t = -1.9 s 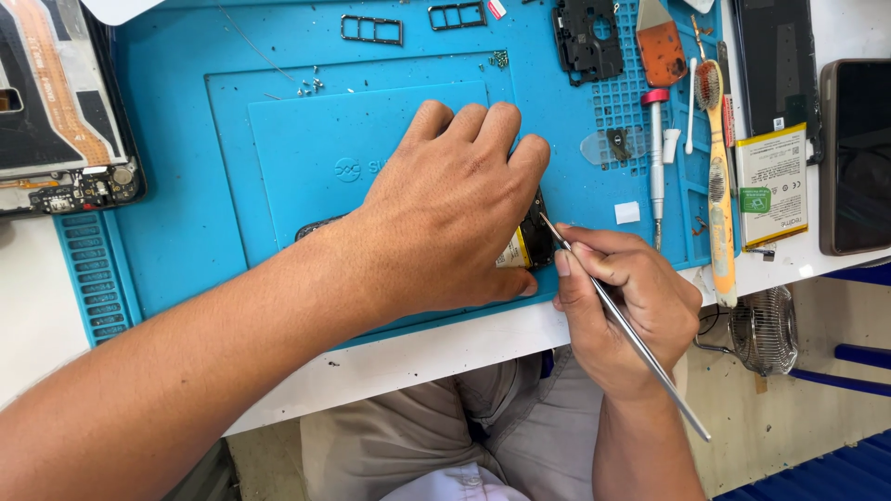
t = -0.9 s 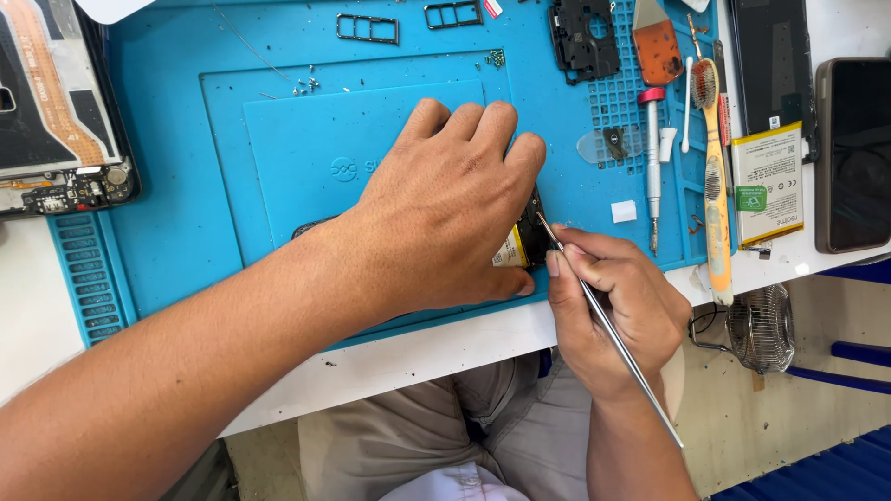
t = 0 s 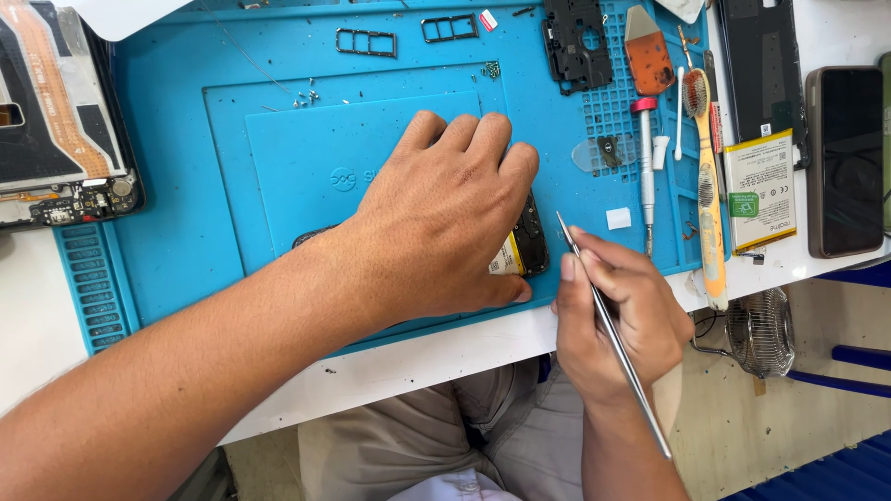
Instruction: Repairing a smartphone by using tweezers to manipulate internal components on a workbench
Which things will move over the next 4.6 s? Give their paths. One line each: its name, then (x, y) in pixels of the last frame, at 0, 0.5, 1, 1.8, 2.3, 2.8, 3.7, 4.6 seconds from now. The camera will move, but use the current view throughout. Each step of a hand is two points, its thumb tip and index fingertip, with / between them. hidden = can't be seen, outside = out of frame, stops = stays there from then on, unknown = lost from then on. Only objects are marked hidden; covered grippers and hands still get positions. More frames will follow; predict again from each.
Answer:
right hand: (573, 256)/(583, 268) (563, 262)/(571, 279) (563, 258)/(572, 273) (556, 253)/(564, 276) (573, 263)/(582, 284) (564, 254)/(569, 273) stops

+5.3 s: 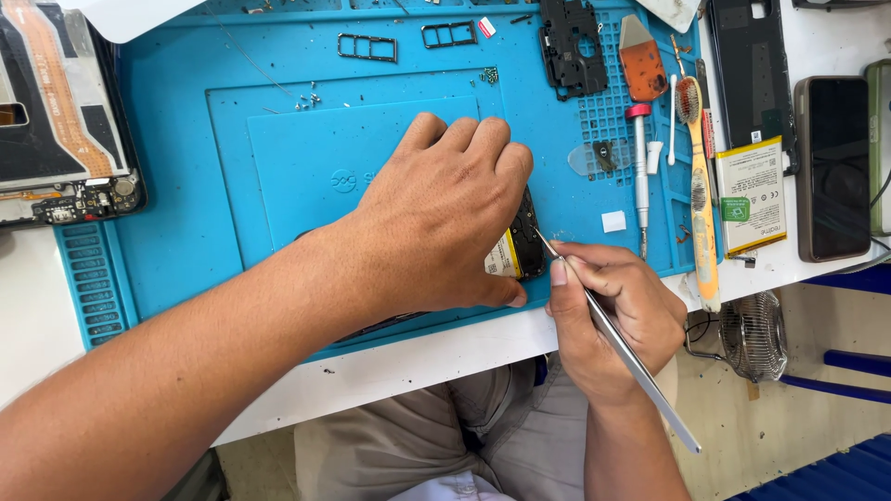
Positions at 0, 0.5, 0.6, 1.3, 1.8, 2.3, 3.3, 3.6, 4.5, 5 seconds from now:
metal tweezers: (618, 341) (627, 342) (624, 342) (621, 337) (615, 337) (625, 338) (616, 331) (629, 338) (617, 333) (639, 338)
left hand: (519, 305)/(495, 194) (517, 307)/(494, 194) (518, 306)/(494, 195) (518, 305)/(496, 192) (519, 305)/(496, 192) (519, 306)/(496, 191) (517, 306)/(495, 195) (517, 308)/(495, 191) (518, 311)/(493, 196) (539, 218)/(520, 232)
right hand: (562, 261)/(569, 280) (574, 264)/(577, 284) (568, 264)/(573, 284) (568, 262)/(575, 276) (559, 259)/(565, 272) (570, 262)/(574, 281) (559, 253)/(564, 270) (572, 261)/(578, 279) (565, 260)/(573, 270) (591, 265)/(596, 275)

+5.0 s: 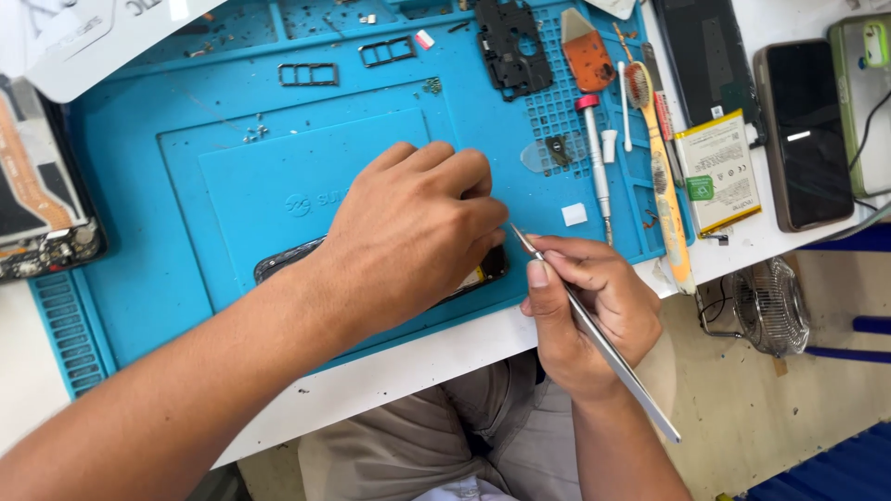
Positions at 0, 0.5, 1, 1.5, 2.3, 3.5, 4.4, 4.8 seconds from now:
metal tweezers: (594, 333) (602, 336) (613, 334) (617, 333) (620, 338) (657, 328) (610, 314) (591, 315)
left hand: (490, 223)/(473, 238) (509, 208)/(469, 230) (503, 204)/(468, 220) (480, 210)/(465, 245) (487, 205)/(469, 226) (559, 389)/(547, 395) (527, 277)/(469, 149) (503, 293)/(439, 209)
right hand: (541, 265)/(549, 273) (545, 271)/(556, 274) (561, 269)/(570, 273) (566, 267)/(573, 270) (571, 275)/(579, 275) (609, 263)/(608, 267) (543, 268)/(566, 263) (529, 266)/(550, 269)

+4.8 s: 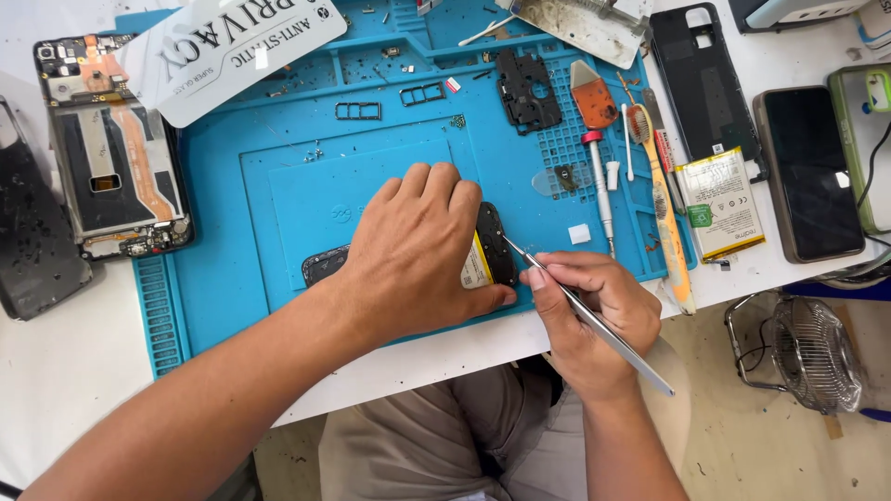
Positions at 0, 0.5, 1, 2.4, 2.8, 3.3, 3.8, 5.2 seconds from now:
metal tweezers: (588, 315) (561, 314) (564, 326) (560, 313) (568, 303) (579, 304) (570, 309) (553, 303)
right hand: (534, 269)/(552, 273) (520, 263)/(532, 279) (523, 269)/(535, 289) (516, 256)/(524, 275) (514, 250)/(524, 262) (525, 254)/(535, 263) (515, 254)/(525, 267) (506, 251)/(514, 261)

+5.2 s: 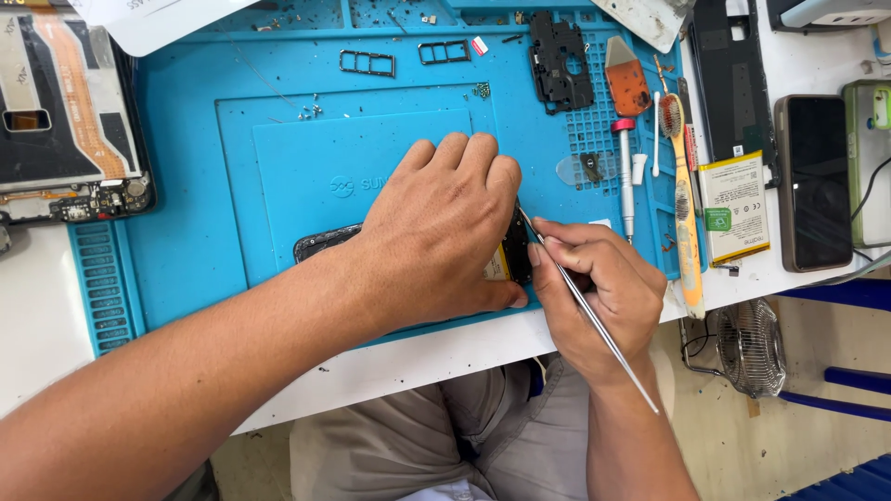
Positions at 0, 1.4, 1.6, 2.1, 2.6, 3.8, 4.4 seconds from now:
metal tweezers: (588, 309) (596, 316) (593, 315) (604, 319) (593, 323) (606, 319) (608, 322)

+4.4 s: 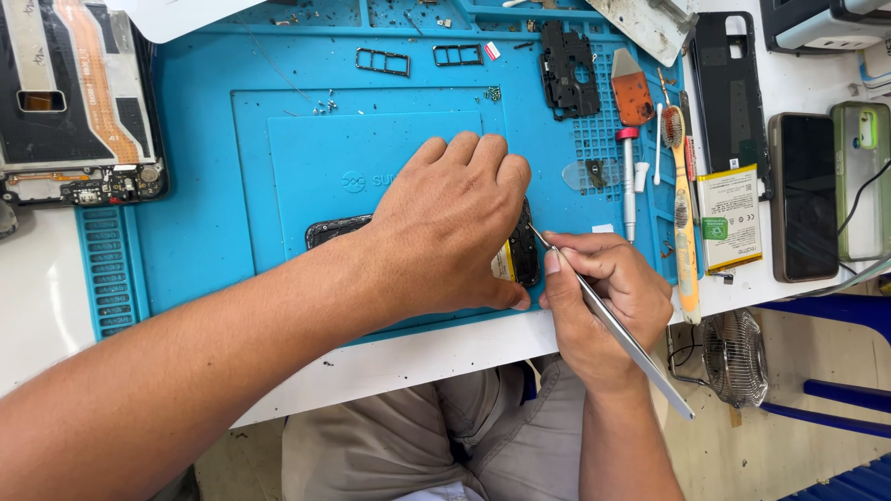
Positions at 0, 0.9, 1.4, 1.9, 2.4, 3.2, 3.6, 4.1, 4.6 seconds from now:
metal tweezers: (613, 321) (606, 325) (607, 324) (593, 317) (621, 318) (603, 317) (620, 311) (610, 318) (600, 318)

